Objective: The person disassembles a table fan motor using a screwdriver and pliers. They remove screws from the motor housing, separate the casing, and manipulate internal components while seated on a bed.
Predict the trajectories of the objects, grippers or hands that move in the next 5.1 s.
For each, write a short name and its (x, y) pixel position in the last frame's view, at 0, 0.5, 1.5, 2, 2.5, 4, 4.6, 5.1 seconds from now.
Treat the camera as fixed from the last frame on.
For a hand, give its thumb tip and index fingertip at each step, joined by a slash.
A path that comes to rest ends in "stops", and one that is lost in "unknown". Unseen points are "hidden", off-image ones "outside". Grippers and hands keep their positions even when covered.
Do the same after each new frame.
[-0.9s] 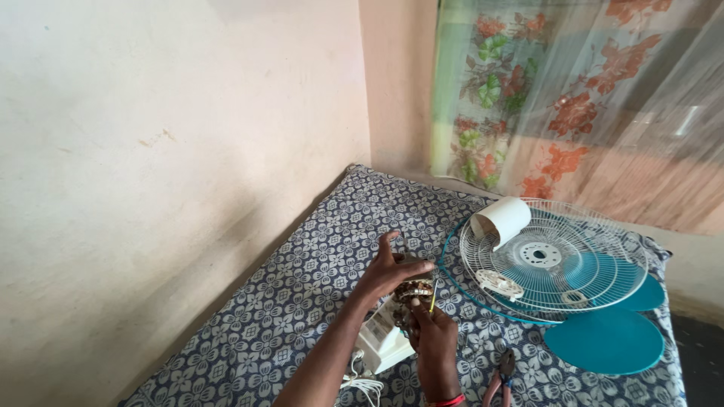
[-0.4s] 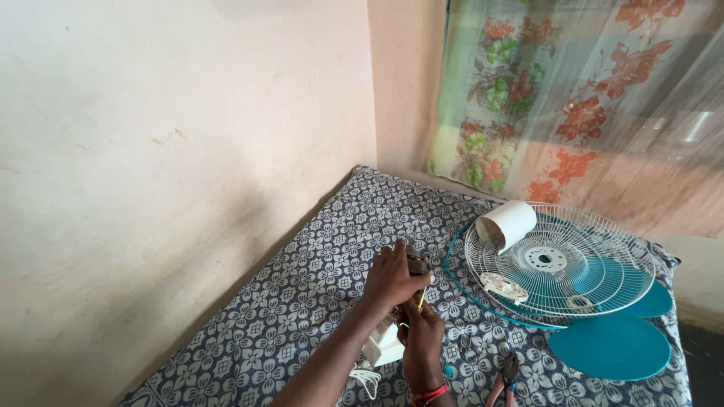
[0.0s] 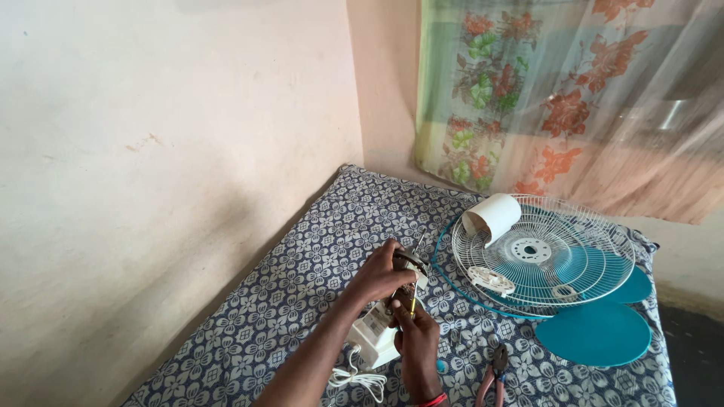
yellow-handled screwdriver: (413, 302) (452, 280) (429, 289) (439, 287) (454, 351) (447, 356) stops
red-handled pliers: (496, 373) (496, 373) (496, 373) (496, 373) (496, 373) (497, 382) (448, 296) (443, 289)
left hand: (413, 279)/(398, 254) (416, 265)/(388, 248) (398, 298)/(391, 260) (401, 291)/(389, 259) (416, 292)/(399, 258) (410, 287)/(402, 249) (401, 292)/(404, 246) (402, 293)/(405, 246)
right hand: (399, 305)/(391, 305) (436, 275)/(439, 266) (402, 290)/(413, 280) (436, 287)/(424, 289) (451, 353)/(451, 346) (476, 377)/(481, 369) (437, 314)/(426, 313) (437, 313)/(430, 314)

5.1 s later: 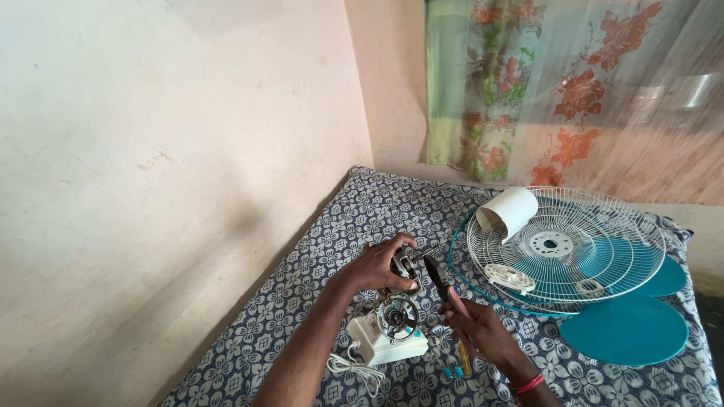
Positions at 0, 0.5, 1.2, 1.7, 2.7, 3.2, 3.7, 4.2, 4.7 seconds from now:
fan motor with white base: (395, 308) (395, 309) (399, 310) (401, 314) (390, 313) (408, 315) (412, 314) (417, 310) (416, 305)
red-handled pliers: (448, 291) (448, 292) (455, 290) (458, 296) (487, 333) (494, 346) (505, 355) stops
left hand: (413, 294)/(414, 246) (413, 293)/(415, 247) (421, 290)/(415, 259) (423, 294)/(417, 265) (409, 285)/(399, 261) (437, 288)/(425, 265) (445, 289)/(429, 261) (458, 282)/(429, 250) (459, 253)/(418, 235)
right hand: (450, 313)/(443, 314) (446, 309)/(445, 319) (460, 304)/(462, 288) (463, 309)/(468, 292) (485, 349)/(494, 345) (489, 352)/(505, 356) (494, 355)/(506, 371) (483, 327)/(502, 322) (439, 290)/(453, 288)

